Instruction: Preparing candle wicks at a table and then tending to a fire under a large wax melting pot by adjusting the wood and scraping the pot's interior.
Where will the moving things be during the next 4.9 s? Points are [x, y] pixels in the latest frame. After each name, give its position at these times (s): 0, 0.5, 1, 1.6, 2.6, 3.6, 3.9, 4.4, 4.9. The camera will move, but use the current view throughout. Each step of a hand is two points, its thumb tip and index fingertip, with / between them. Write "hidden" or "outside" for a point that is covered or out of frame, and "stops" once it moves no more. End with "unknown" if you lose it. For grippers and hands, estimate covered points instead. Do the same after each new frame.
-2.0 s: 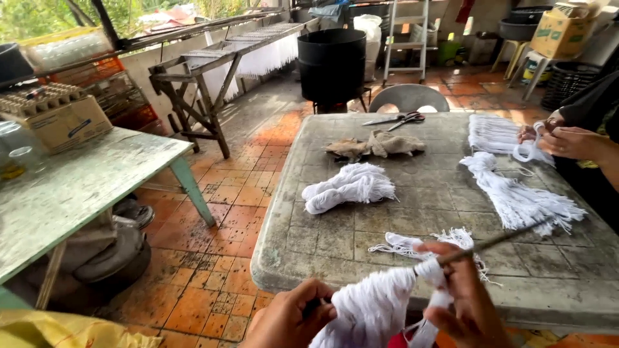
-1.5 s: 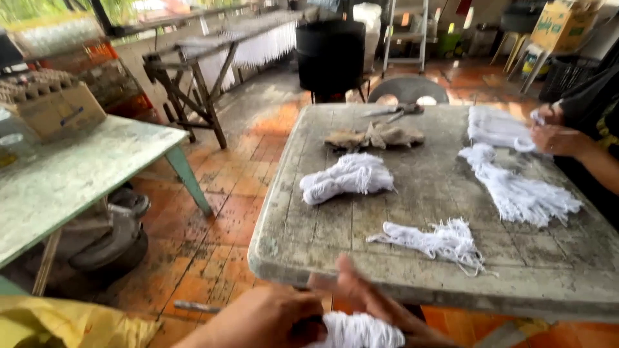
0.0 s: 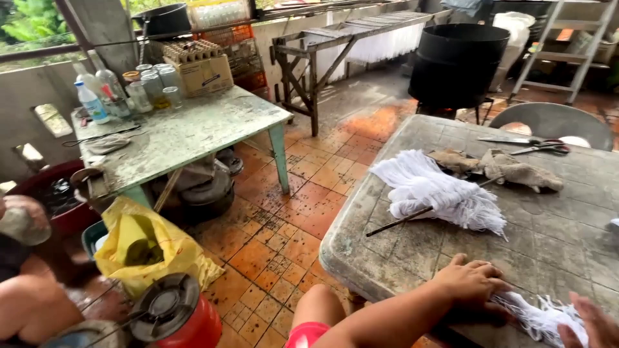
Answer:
small tangled bundle of white wicks: [544, 317] [501, 284] [526, 292] [513, 293] [531, 303] [550, 309] [599, 322] [585, 317] [585, 317]
white wick strands: hidden hidden hidden hidden hidden hidden [401, 202] [435, 248] [446, 275]
left hand: [515, 320]/[513, 291] [496, 297]/[503, 270] [451, 241]/[463, 231] [465, 266]/[473, 270] [463, 254]/[463, 254] [349, 143]/[346, 148] [404, 182]/[404, 188] [448, 236]/[448, 245] [469, 263]/[468, 226]

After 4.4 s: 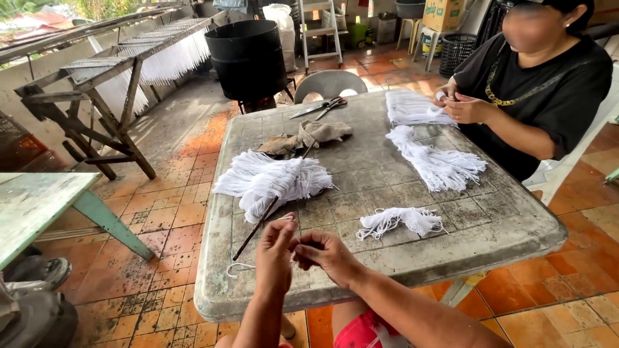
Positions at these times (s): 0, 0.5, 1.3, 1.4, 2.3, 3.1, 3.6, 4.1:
white wick strands: [286, 242] [303, 260] [303, 261] [303, 261] [310, 240] [316, 265] [328, 266] [354, 295]
left hand: [290, 224]/[294, 231] [310, 241]/[299, 207] [240, 275]/[238, 273] [240, 272]/[238, 272] [242, 280]/[240, 278] [317, 267]/[315, 266] [325, 272]/[325, 267] [344, 296]/[345, 296]
right hand: [298, 250]/[294, 251] [292, 246]/[290, 244] [350, 236]/[350, 239] [351, 236]/[350, 237] [375, 214]/[371, 213] [322, 264]/[319, 262] [333, 267]/[331, 265] [339, 278]/[325, 276]

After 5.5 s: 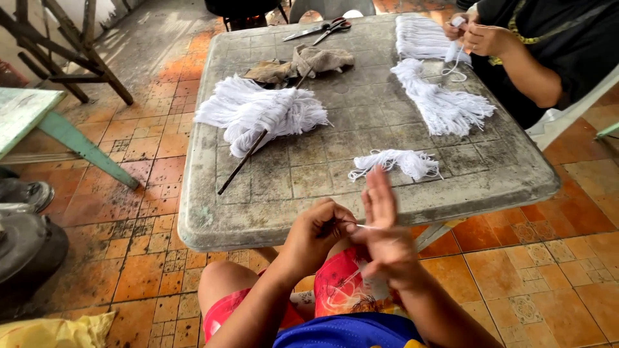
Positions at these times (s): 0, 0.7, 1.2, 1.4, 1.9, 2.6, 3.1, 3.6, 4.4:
small tangled bundle of white wicks: [399, 162] [390, 164] [392, 161] [383, 164] [394, 166] stops
white wick strands: [364, 227] [423, 155] [409, 160] [418, 157] [311, 192] [326, 190] [361, 192] [351, 194] [353, 182]
left hand: [355, 225]/[352, 222] [375, 147]/[361, 149] [266, 128]/[270, 132] [143, 134]/[162, 136] [229, 149]/[242, 160] [320, 195]/[319, 168] [227, 204]/[226, 204] [248, 200]/[246, 201] [253, 207]/[251, 208]
right hand: [368, 278]/[353, 245] [399, 168]/[403, 156] [390, 175]/[392, 172] [394, 166]/[401, 162] [296, 176]/[284, 155] [311, 196]/[306, 197] [368, 176]/[367, 179] [368, 173]/[370, 174] [398, 171]/[395, 172]

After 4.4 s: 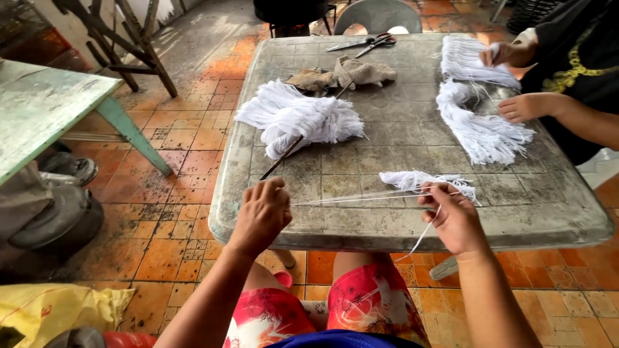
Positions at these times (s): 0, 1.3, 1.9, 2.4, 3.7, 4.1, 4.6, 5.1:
small tangled bundle of white wicks: [426, 183] [426, 183] [426, 183] [426, 183] [360, 198] [382, 201] [425, 187] [425, 187]
white wick strands: [387, 197] [357, 224] [357, 227] [361, 246] [387, 190] [409, 226] [394, 181] [370, 198]
left hand: [283, 209]/[281, 209] [350, 222]/[349, 217] [354, 230]/[351, 233] [356, 228]/[356, 231] [333, 202]/[335, 201] [292, 165]/[294, 167] [295, 179]/[295, 180] [323, 195]/[319, 205]
right hand: [435, 192]/[432, 192] [361, 232]/[360, 231] [363, 230]/[362, 232] [338, 285]/[341, 279] [357, 195]/[358, 190] [391, 191]/[390, 187] [360, 188]/[361, 182] [377, 174]/[374, 177]

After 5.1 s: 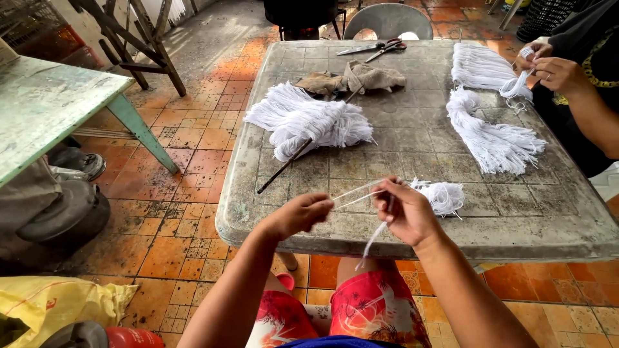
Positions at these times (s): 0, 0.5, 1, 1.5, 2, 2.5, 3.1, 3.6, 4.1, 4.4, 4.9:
white wick strands: [379, 208] [400, 218] [401, 224] [390, 209] [389, 209] [365, 224] [343, 232] [344, 233] [351, 234] [350, 225] [340, 261]
left hand: [330, 203]/[326, 214] [312, 209]/[313, 206] [349, 255]/[344, 253] [292, 203]/[291, 202] [291, 200]/[286, 199] [289, 201]/[296, 192] [339, 235]/[336, 236] [338, 229]/[337, 230] [345, 235]/[342, 238] [334, 222]/[334, 228] [341, 246]/[339, 246]
right hand: [386, 183]/[383, 186] [410, 197]/[405, 200] [425, 201]/[419, 201] [411, 202]/[405, 202] [406, 203]/[403, 203] [367, 221]/[368, 227] [346, 235]/[347, 237] [347, 239]/[349, 239] [356, 236]/[356, 236] [351, 223]/[348, 231] [331, 299]/[336, 295]

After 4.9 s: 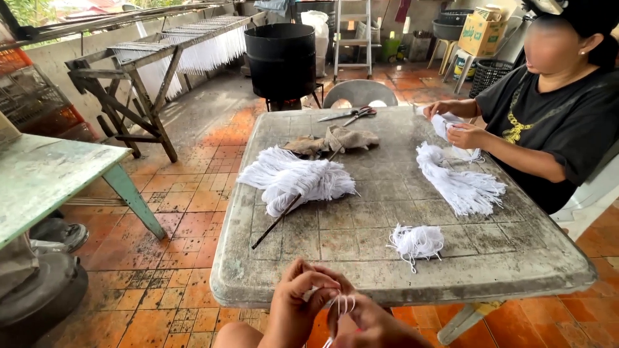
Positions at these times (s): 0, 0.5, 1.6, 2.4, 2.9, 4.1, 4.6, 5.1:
small tangled bundle of white wicks: [417, 242] [417, 242] [409, 240] [376, 252] [434, 241] stops
white wick strands: [337, 302] [388, 293] [421, 288] [417, 313] [465, 300] [347, 258] [345, 263] [343, 268]
left hand: [336, 288]/[335, 288] [341, 307]/[338, 311] [375, 263]/[376, 262] [369, 263]/[365, 264] [269, 226]/[272, 233] [299, 264]/[304, 260] unknown
right hand: [331, 339]/[335, 335] [467, 244]/[438, 230] [420, 253]/[421, 236] [382, 254]/[382, 242] [388, 245]/[390, 224] [355, 254]/[357, 260] unknown

